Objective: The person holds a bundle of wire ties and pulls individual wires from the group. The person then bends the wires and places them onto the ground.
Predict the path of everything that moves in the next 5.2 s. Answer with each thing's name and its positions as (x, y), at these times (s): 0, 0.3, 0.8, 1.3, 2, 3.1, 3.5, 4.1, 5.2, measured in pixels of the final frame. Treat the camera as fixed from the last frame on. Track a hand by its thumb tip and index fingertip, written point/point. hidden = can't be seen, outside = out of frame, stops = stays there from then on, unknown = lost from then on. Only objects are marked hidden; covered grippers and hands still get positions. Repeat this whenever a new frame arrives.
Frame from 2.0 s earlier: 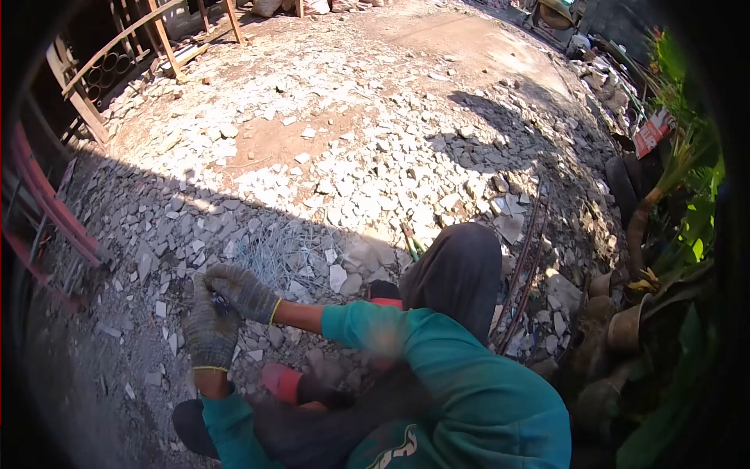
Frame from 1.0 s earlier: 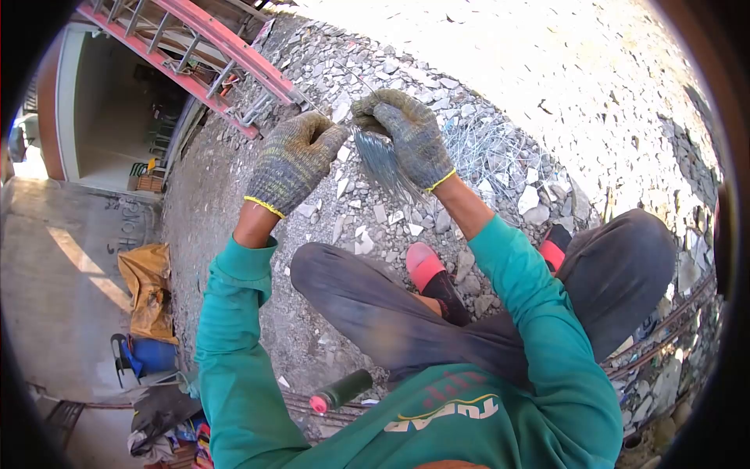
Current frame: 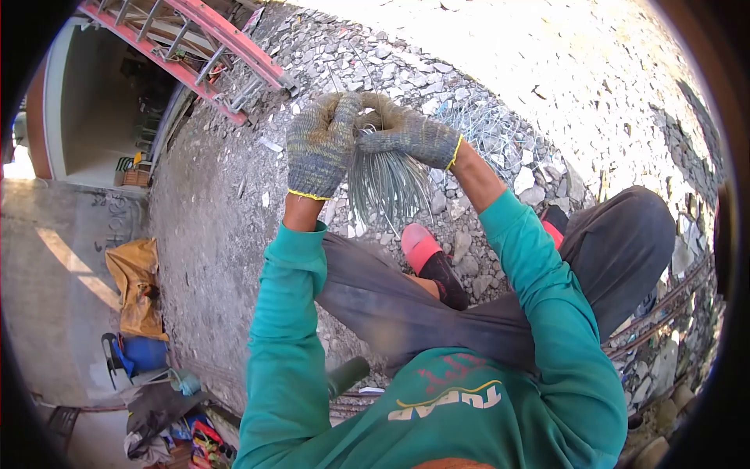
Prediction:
bundle of silver wire ties: (381, 171) (375, 175) (380, 178) (389, 178) (408, 179) (413, 185) (431, 191) (449, 204) (472, 210)
left hand: (354, 99)/(357, 111) (364, 114)/(363, 113) (358, 117)/(358, 115) (358, 106)/(360, 107) (385, 123)/(380, 109) (390, 134)/(385, 131) (402, 144)/(405, 131) (408, 150)/(399, 159) (424, 182)/(417, 177)
right hand: (358, 144)/(351, 112) (348, 151)/(359, 120) (352, 150)/(354, 132) (369, 142)/(363, 128) (390, 140)/(387, 130) (395, 141)/(394, 143) (402, 152)/(411, 161) (413, 164)/(418, 163) (432, 185)/(443, 187)

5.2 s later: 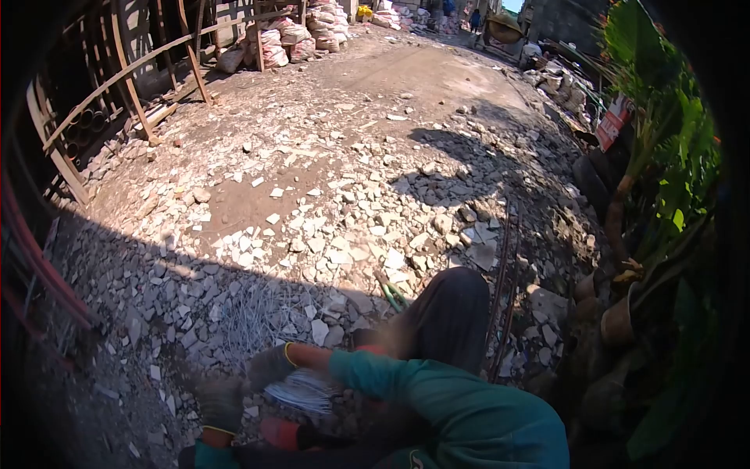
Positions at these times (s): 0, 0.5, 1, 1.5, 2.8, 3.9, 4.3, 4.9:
bundle of silver wire ties: (293, 387) (293, 386) (293, 380) (293, 377) (294, 372) (296, 380) (284, 386) (250, 401)
left hand: (244, 391)/(237, 390) (240, 388)/(233, 389) (238, 386)/(237, 396) (224, 380)/(220, 374) (218, 378)/(213, 369) (250, 384)/(244, 378) (232, 376)/(227, 374) (215, 382)/(204, 375)
right hand: (251, 389)/(261, 384) (251, 388)/(253, 380) (252, 385)/(252, 379) (252, 371)/(252, 369) (254, 367)/(257, 364) (256, 384)/(260, 378) (244, 389)/(245, 385) (225, 398)/(217, 382)

